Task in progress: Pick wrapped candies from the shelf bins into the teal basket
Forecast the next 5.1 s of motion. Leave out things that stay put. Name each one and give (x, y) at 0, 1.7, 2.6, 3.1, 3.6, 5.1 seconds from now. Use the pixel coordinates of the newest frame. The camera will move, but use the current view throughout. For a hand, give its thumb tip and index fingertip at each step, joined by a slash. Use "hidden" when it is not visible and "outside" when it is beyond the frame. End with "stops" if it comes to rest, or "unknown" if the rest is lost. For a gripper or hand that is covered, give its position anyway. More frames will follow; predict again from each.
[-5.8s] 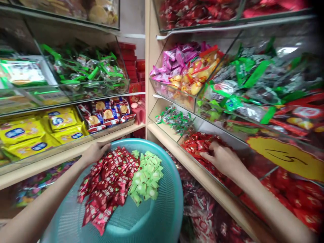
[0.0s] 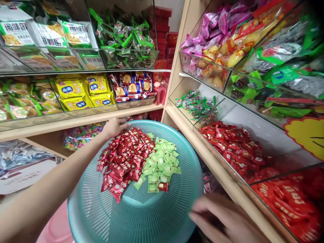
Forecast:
teal plastic basket: (136, 186) (139, 177) (139, 178) (138, 177) (139, 174) (139, 178)
left hand: (131, 125)/(129, 125) (131, 125)/(129, 125) (133, 125)/(130, 124) (133, 125)/(131, 124) (138, 124)/(136, 122) (141, 124)/(137, 123)
right hand: (193, 214)/(190, 211) (156, 143)/(151, 139) (155, 139)/(156, 140) (157, 140)/(156, 138) (175, 132)/(171, 133) (158, 180)/(157, 179)

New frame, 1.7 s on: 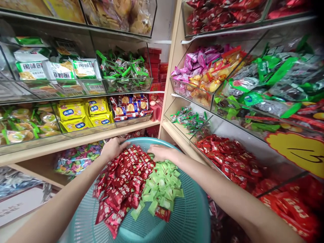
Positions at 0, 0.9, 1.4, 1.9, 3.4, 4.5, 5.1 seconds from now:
teal plastic basket: (139, 201) (139, 202) (138, 200) (139, 197) (139, 202) hidden (147, 185)
left hand: (130, 143)/(128, 142) (131, 143)/(128, 142) (132, 142)/(130, 141) (137, 141)/(134, 139) (139, 141)/(136, 140) unknown
right hand: (155, 160)/(150, 156) (154, 156)/(155, 156) (156, 157)/(155, 155) (173, 148)/(169, 149) (159, 203)/(158, 202) unknown

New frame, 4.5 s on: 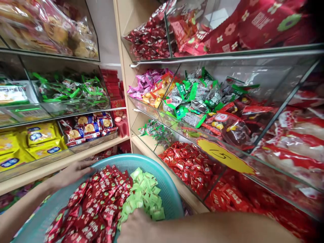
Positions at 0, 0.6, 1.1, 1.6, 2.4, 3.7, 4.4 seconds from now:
teal plastic basket: hidden (111, 220) (105, 228) (104, 237) (104, 241) stops
small red wrapped candy: hidden hidden hidden (154, 175) (153, 232) (148, 242) (148, 242)

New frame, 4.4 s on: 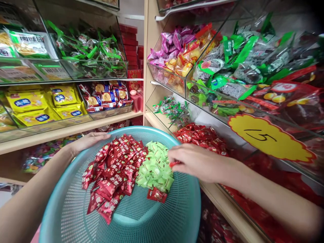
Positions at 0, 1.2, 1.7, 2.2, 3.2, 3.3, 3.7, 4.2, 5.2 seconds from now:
small red wrapped candy: (175, 164) (163, 191) stops
small red wrapped candy: hidden hidden hidden (167, 179) (161, 209) stops
right hand: (176, 166)/(176, 166) (185, 137)/(184, 130) (186, 135)/(185, 129) (173, 181)/(163, 170) (150, 188)/(148, 190) (148, 194)/(146, 194) (154, 189)/(150, 189) (185, 141)/(183, 131) (186, 137)/(178, 133)

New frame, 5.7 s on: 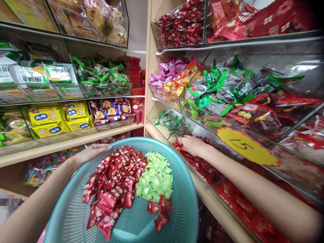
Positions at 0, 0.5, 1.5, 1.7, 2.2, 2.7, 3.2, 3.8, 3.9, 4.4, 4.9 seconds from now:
small red wrapped candy: hidden hidden hidden hidden hidden (177, 144) (179, 146) (152, 194) stops
right hand: (184, 149)/(180, 143) (182, 146)/(180, 142) (147, 200)/(140, 198) (148, 196)/(138, 195) (189, 144)/(187, 142) (181, 147)/(179, 142) (184, 148)/(182, 144) (159, 182)/(160, 176) (169, 166)/(170, 164) (199, 166)/(191, 161) (193, 162)/(189, 157)

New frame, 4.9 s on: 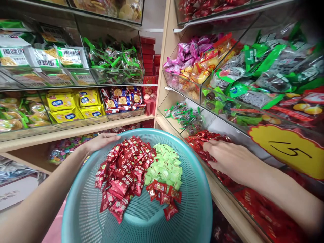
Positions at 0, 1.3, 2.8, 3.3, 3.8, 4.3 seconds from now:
teal plastic basket: (137, 190) (131, 188) (133, 188) (132, 190) (129, 186) (131, 189)
right hand: (209, 160)/(204, 154) (208, 142)/(205, 142) (200, 133)/(207, 135) (196, 140)/(197, 138) (208, 149)/(200, 141) (213, 149)/(203, 148)

